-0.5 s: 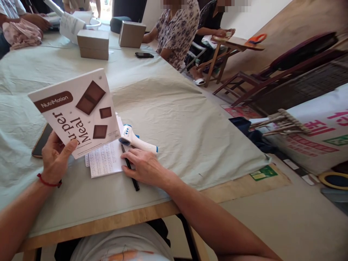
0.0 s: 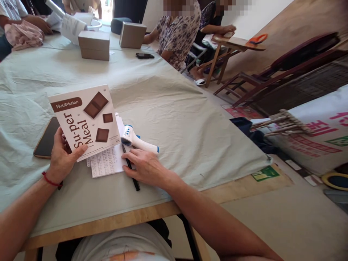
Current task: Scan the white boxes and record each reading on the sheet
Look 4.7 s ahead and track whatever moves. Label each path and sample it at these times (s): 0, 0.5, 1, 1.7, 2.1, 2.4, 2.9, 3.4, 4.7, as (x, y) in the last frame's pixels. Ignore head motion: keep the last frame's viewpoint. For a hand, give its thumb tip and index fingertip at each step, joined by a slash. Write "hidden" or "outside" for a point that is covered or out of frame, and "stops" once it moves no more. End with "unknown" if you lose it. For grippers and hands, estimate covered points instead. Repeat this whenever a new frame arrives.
white and blue infrared thermometer: (137, 141) (135, 140) (119, 152) (115, 157) (115, 157) (120, 159) (145, 146) (137, 135) (133, 137)
left hand: (88, 145)/(72, 128) (94, 149)/(77, 129) (95, 150)/(78, 128) (96, 149)/(78, 129) (96, 149)/(76, 127) (94, 150)/(79, 131) (93, 150)/(78, 132) (92, 149)/(77, 130) (100, 166)/(101, 162)
right hand: (125, 164)/(123, 161) (136, 147)/(136, 139) (117, 170)/(119, 165) (112, 172)/(115, 166) (111, 171)/(114, 167) (116, 175)/(118, 167) (134, 166)/(136, 156) (134, 148)/(135, 136) (135, 160)/(129, 148)

